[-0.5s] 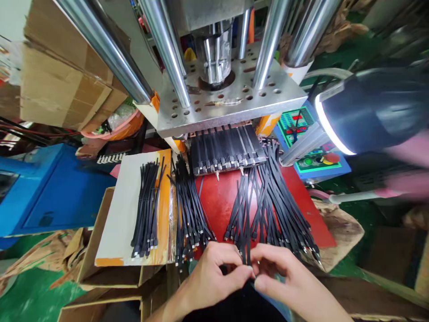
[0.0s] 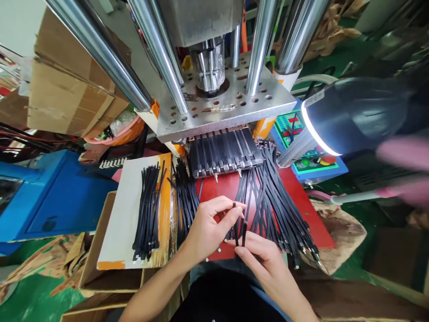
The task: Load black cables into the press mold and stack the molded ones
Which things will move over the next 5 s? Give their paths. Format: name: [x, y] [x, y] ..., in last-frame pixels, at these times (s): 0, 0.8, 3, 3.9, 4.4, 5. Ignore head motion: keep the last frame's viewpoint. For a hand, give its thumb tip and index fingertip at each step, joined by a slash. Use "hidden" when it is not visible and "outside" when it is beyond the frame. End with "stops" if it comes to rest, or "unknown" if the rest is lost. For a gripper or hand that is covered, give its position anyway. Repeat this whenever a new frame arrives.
pair of flat black cables: [240, 233] [238, 228] [246, 150] hidden hidden hidden
left hand: [240, 209]/[244, 218] [257, 216]/[248, 225] [239, 131]/[235, 131] [185, 276]/[193, 268] [201, 261]/[203, 269] [202, 255]/[202, 263]
right hand: [235, 245]/[231, 260] [232, 227]/[241, 248] [243, 123]/[236, 121] [206, 141]/[201, 138] unknown

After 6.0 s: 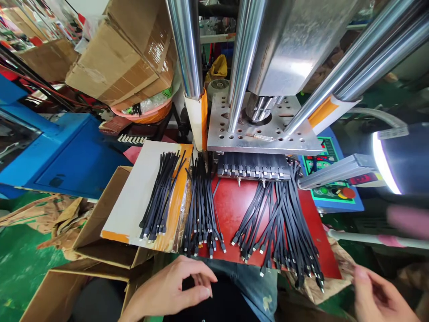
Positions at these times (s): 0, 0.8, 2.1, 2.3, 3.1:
left hand: [206, 288]/[217, 285] [193, 232]/[200, 220] [247, 183]/[251, 166] [247, 188]/[249, 165] [236, 209]/[243, 197]

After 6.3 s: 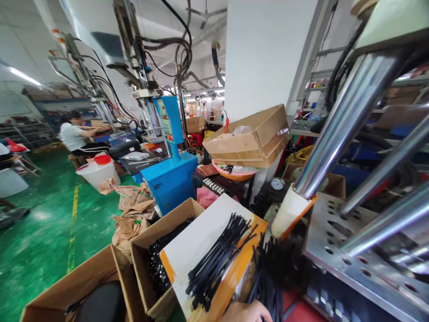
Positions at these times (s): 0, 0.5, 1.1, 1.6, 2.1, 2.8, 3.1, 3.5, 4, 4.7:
bunch of molded black cables: [290, 190] [290, 190] [290, 190] [365, 294] outside outside hidden outside [225, 245] [225, 245]

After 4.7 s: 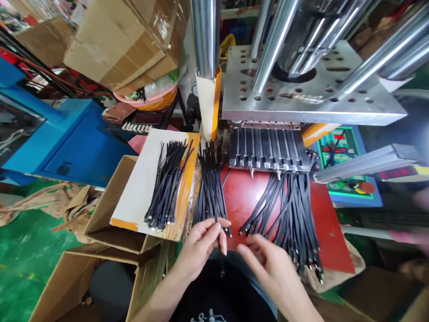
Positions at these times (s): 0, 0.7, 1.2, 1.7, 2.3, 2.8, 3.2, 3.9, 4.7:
flat black cable: [216, 213] [252, 204] [267, 227] [251, 230] [247, 172] [234, 143] [236, 144] [237, 147] [241, 143]
flat black cable: hidden [250, 258] [271, 228] [268, 224] [258, 191] [244, 140] [248, 141] stops
left hand: [224, 222]/[230, 224] [257, 229]/[260, 239] [258, 247]/[258, 236] [273, 215]/[265, 229] [247, 144]/[248, 150] [231, 167]/[242, 159] [234, 168]/[241, 159] [248, 171]/[245, 148] [213, 185]/[207, 188]
right hand: [237, 245]/[243, 249] [253, 281]/[260, 300] [252, 226]/[244, 239] [253, 231]/[241, 237] [244, 209]/[255, 225] [235, 134]/[250, 147] [241, 138]/[241, 139] [257, 152]/[244, 144] [281, 205]/[290, 203]

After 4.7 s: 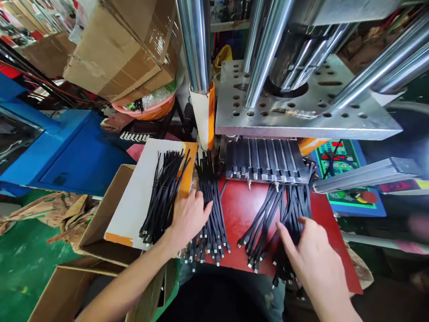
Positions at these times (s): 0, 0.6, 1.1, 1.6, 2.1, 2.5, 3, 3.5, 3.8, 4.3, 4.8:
flat black cable: hidden [213, 201] [247, 233] [257, 250] [257, 249] [249, 237] [255, 165] [252, 158] stops
flat black cable: hidden [284, 241] [254, 237] [267, 254] [271, 248] [256, 238] [268, 161] [263, 156] [266, 158] [260, 160] [262, 157]
left hand: [210, 197]/[204, 200] [222, 214]/[215, 228] [254, 263]/[243, 281] [271, 243]/[269, 244] [283, 241]/[275, 247] [270, 204]/[261, 212] [242, 153]/[246, 143] [250, 185]/[256, 173] [254, 189]/[258, 169] [256, 157]/[253, 147] [231, 180]/[226, 184]
right hand: [279, 220]/[290, 217] [282, 257]/[283, 266] [244, 286]/[249, 295] [251, 261]/[243, 270] [256, 249]/[255, 268] [242, 245]/[250, 267] [257, 151]/[267, 164] [249, 147]/[253, 150] [263, 151]/[256, 150] [261, 144]/[253, 140] [287, 197]/[288, 190]

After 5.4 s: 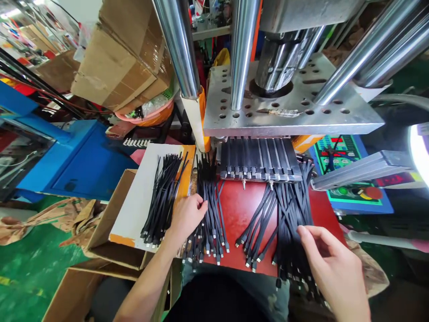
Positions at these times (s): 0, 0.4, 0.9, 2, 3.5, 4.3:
flat black cable: [203, 204] [231, 215] [258, 248] [249, 245] [264, 160] [265, 156]
flat black cable: [296, 224] [242, 231] [267, 250] [256, 248] [273, 161] [271, 157]
left hand: [202, 202]/[201, 210] [245, 238]/[241, 259] [251, 282]/[247, 283] [270, 221]/[275, 226] [272, 194]/[271, 168] [241, 173]/[239, 174]
right hand: [298, 230]/[300, 239] [244, 261]/[245, 280] [257, 242]/[254, 262] [251, 235]/[257, 256] [279, 161]/[266, 155] [289, 178]/[283, 170]

